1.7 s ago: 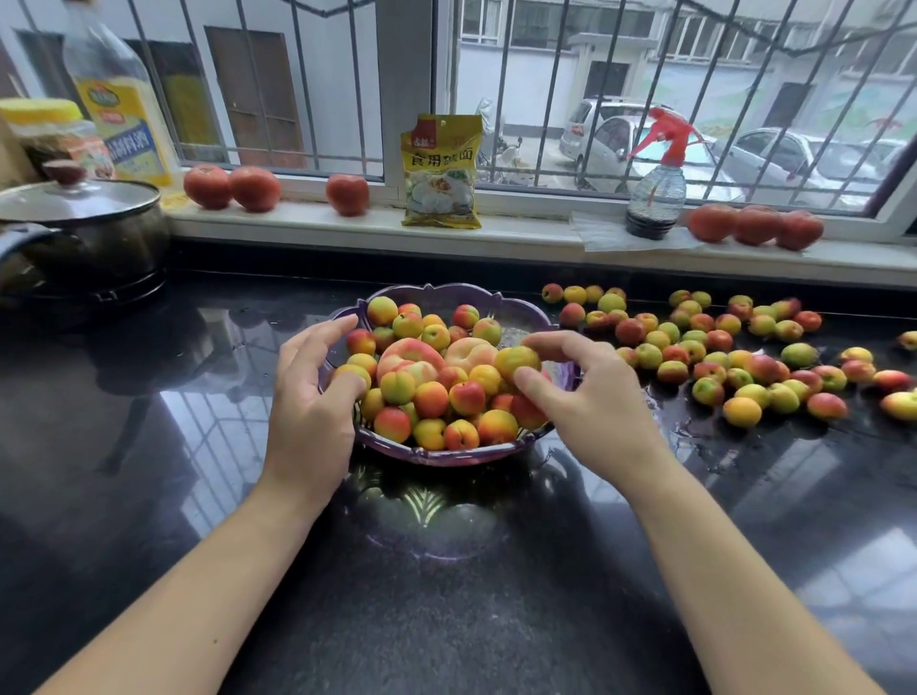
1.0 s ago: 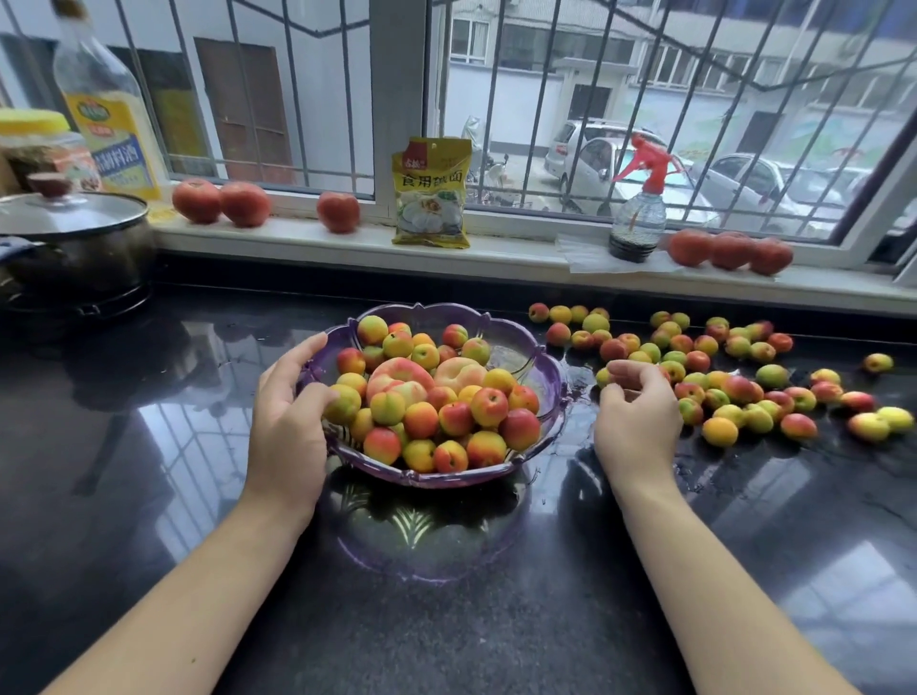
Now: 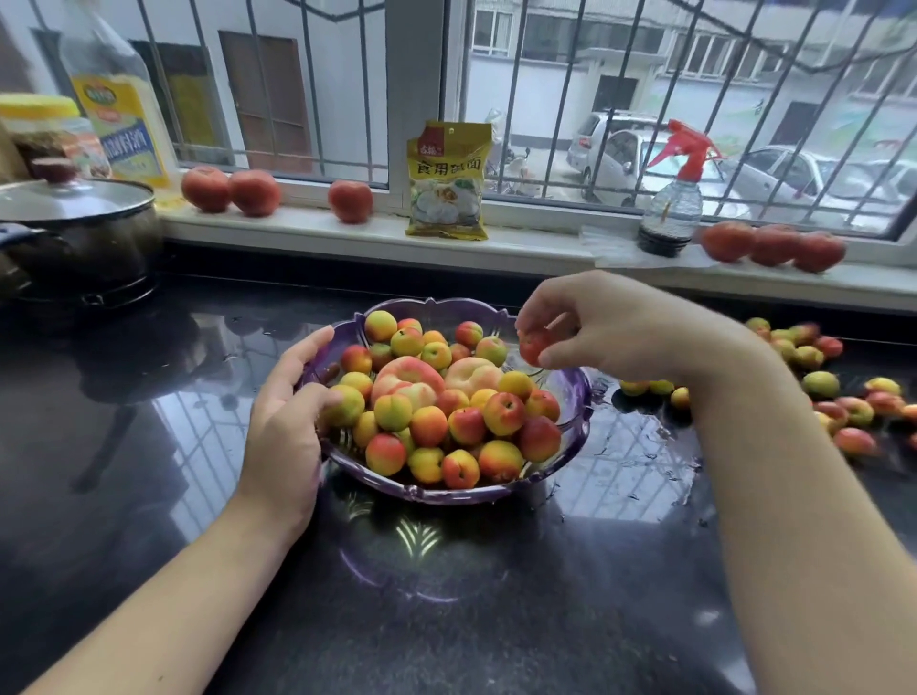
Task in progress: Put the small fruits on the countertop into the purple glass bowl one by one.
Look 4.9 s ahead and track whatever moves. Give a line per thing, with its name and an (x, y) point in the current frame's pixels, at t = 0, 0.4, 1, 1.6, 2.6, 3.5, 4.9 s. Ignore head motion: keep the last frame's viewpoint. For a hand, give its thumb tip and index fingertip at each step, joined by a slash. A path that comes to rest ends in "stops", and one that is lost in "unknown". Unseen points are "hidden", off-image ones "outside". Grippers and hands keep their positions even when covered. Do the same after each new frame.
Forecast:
small red fruit: (536, 345) (513, 363) stops
small yellow-green fruit: hidden hidden hidden (548, 312) (545, 368) stops
right hand: (536, 360)/(517, 332) (554, 309)/(531, 294) (545, 305)/(551, 285) (544, 331)/(537, 305) (574, 304)/(584, 290) (512, 338)/(503, 311) (442, 364)/(441, 341)

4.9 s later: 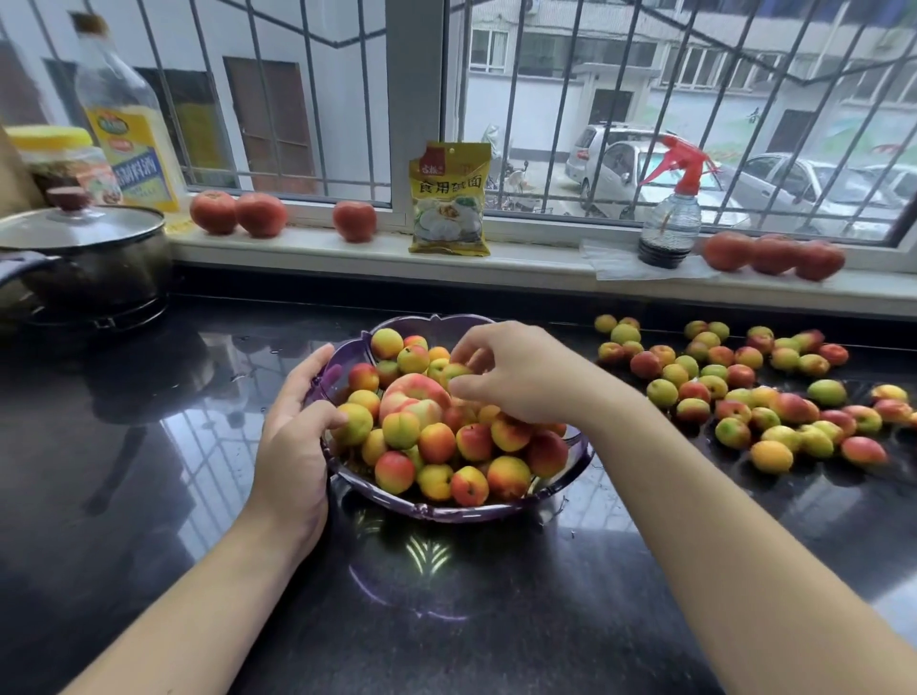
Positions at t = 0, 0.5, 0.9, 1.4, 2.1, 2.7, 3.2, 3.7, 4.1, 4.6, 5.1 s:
purple glass bowl: (451, 417) (455, 417) (454, 417) (453, 416) (455, 418) (448, 411) (470, 440) (481, 449) (480, 449) (491, 451) (491, 449)
small green blushed fruit: (456, 375) (459, 398) stops
small red and green fruit: hidden hidden hidden (615, 317) (462, 353) (508, 432) stops
small orange-red fruit: hidden hidden hidden hidden hidden hidden (747, 450) (577, 443) (564, 435) stops
left hand: (346, 418)/(347, 349) (348, 416)/(348, 350) (348, 419)/(350, 350) (348, 419)/(350, 349) (348, 434)/(350, 350) (351, 440)/(337, 358) (355, 485)/(312, 418) (365, 479)/(312, 432) (381, 494)/(338, 425) (378, 492)/(375, 442) (381, 490)/(355, 429)
right hand: (448, 381)/(447, 357) (619, 355)/(612, 349) (658, 397)/(654, 376) (577, 329)/(580, 323) (481, 344)/(468, 344) (701, 424)/(694, 402) (776, 482)/(774, 461) (610, 470)/(609, 454) (626, 418)/(610, 416) (740, 433)/(753, 425) (687, 415)/(685, 381)

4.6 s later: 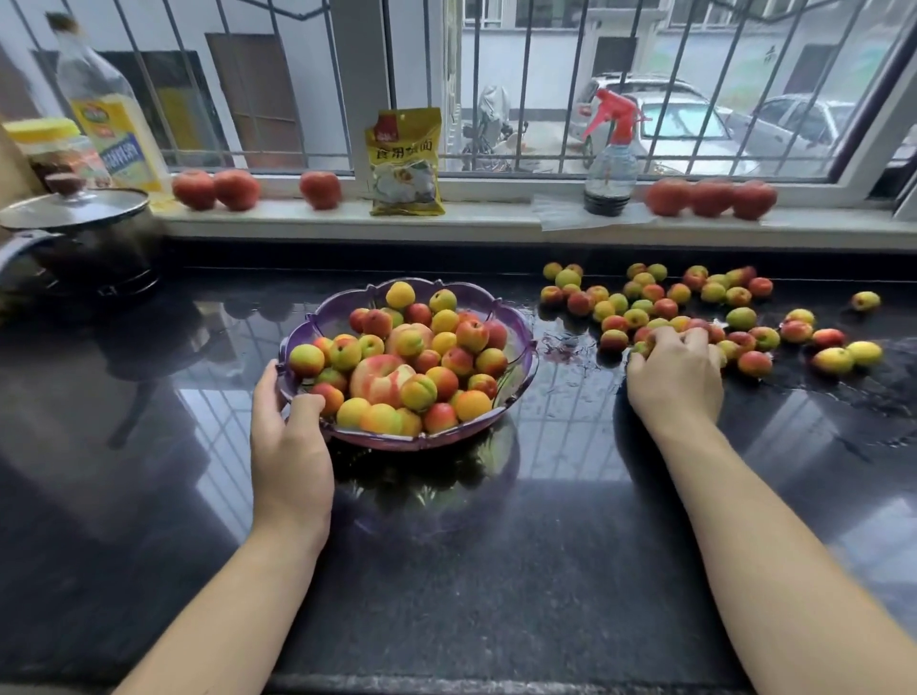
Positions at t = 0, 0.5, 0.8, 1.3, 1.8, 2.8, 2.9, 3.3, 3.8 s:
small green and red fruit: hidden (558, 320) (499, 367) (498, 386) stops
small red-orange fruit: hidden hidden hidden hidden hidden hidden (611, 325) (607, 325) (485, 340)
left hand: (317, 396)/(310, 357) (317, 393)/(299, 352) (317, 392)/(287, 353) (319, 398)/(297, 355) (322, 395)/(295, 353) (315, 391)/(287, 350) stops
right hand: (642, 351)/(657, 345) (557, 325)/(559, 299) (485, 368)/(494, 357) (591, 337)/(595, 315) (597, 358)/(608, 347) (623, 312)/(620, 299) (612, 329)/(619, 304) (612, 335)/(621, 317) (478, 340)/(484, 327)

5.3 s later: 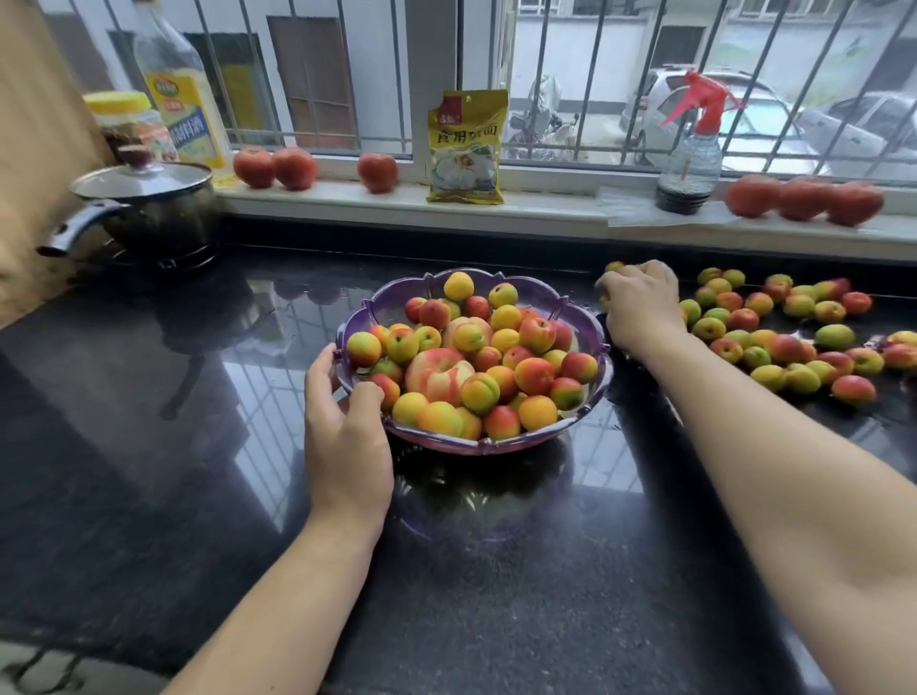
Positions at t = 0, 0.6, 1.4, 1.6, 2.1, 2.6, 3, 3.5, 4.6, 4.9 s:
small yellow blushed fruit: hidden hidden hidden hidden (539, 222) (479, 351) stops
left hand: (373, 382)/(349, 339) (377, 382)/(351, 338) (373, 383)/(353, 335) (373, 384)/(356, 337) (375, 383)/(356, 336) (373, 376)/(347, 334) (364, 364)/(332, 307) (368, 370)/(352, 310) stops
right hand: (614, 304)/(605, 290) (571, 326)/(565, 315) (607, 280)/(611, 256) (609, 283)/(614, 262) (528, 218)/(534, 216) (489, 293)/(486, 283) (668, 282)/(657, 267) (616, 295)/(622, 284) (563, 230)/(543, 223) (660, 285)/(643, 272)

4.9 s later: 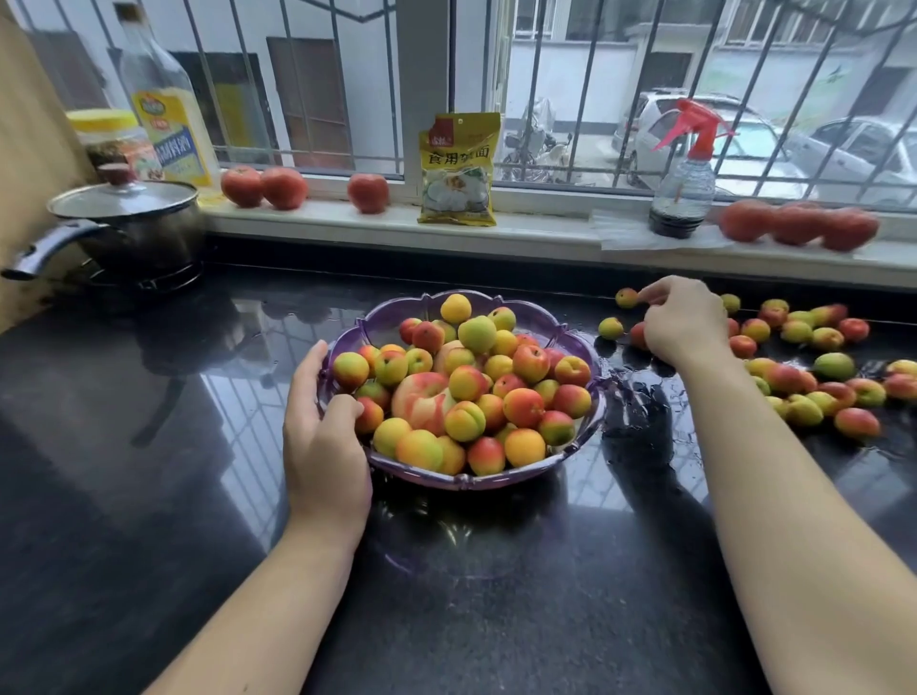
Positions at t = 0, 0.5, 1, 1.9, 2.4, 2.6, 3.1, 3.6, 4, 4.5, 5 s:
small green red-cheeked fruit: (610, 330) (607, 334) (496, 345) (503, 362) stops
small yellow-green fruit: (628, 298) (628, 298) hidden hidden (560, 272) (517, 308) (555, 327) stops
small red and green fruit: hidden hidden hidden hidden hidden hidden (644, 333) (630, 330) (607, 310) (518, 312) (518, 312)
right hand: (656, 312)/(638, 298) (610, 338)/(605, 323) (491, 344)/(483, 329) (596, 314)/(604, 300) (554, 271)/(565, 258) (512, 303)/(521, 293) (651, 287)/(626, 288) (640, 355)/(634, 314) (598, 314)/(611, 300) (539, 283)/(533, 262) (684, 330)/(687, 317)

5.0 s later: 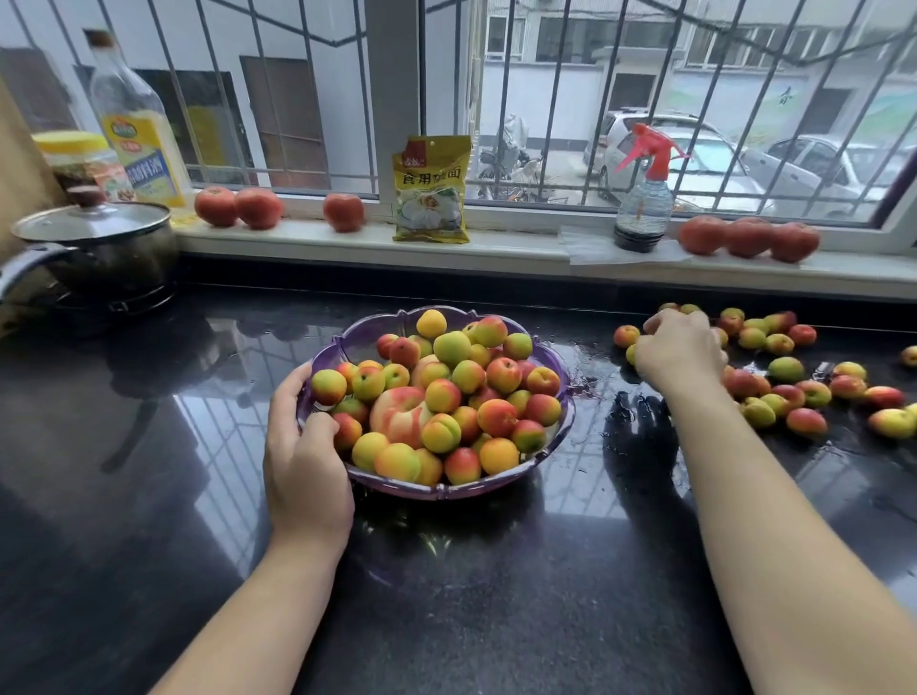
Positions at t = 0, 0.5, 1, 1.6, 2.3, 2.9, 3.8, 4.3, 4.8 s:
purple glass bowl: (438, 401) (438, 401) (437, 401) (450, 398) (465, 403) stops
small greenish yellow fruit: (635, 354) (620, 333) (489, 345) stops
small yellow and red fruit: hidden hidden hidden (686, 386) (599, 348) (432, 389) stops
small reddish fruit: hidden hidden hidden hidden hidden hidden (667, 369) (537, 359) (537, 359)
left hand: (321, 419)/(317, 360) (322, 419)/(317, 360) (323, 418)/(316, 361) (347, 417)/(319, 350) (333, 398)/(329, 357) (336, 410)/(340, 380) (335, 404)/(333, 379) stops
right hand: (647, 339)/(650, 327) (613, 333)/(629, 328) (486, 320)/(505, 313) (700, 405)/(697, 378) (590, 346)/(596, 324) (617, 351)/(600, 339) (640, 364)/(662, 338) (613, 310)/(605, 306) (684, 409)/(688, 386)

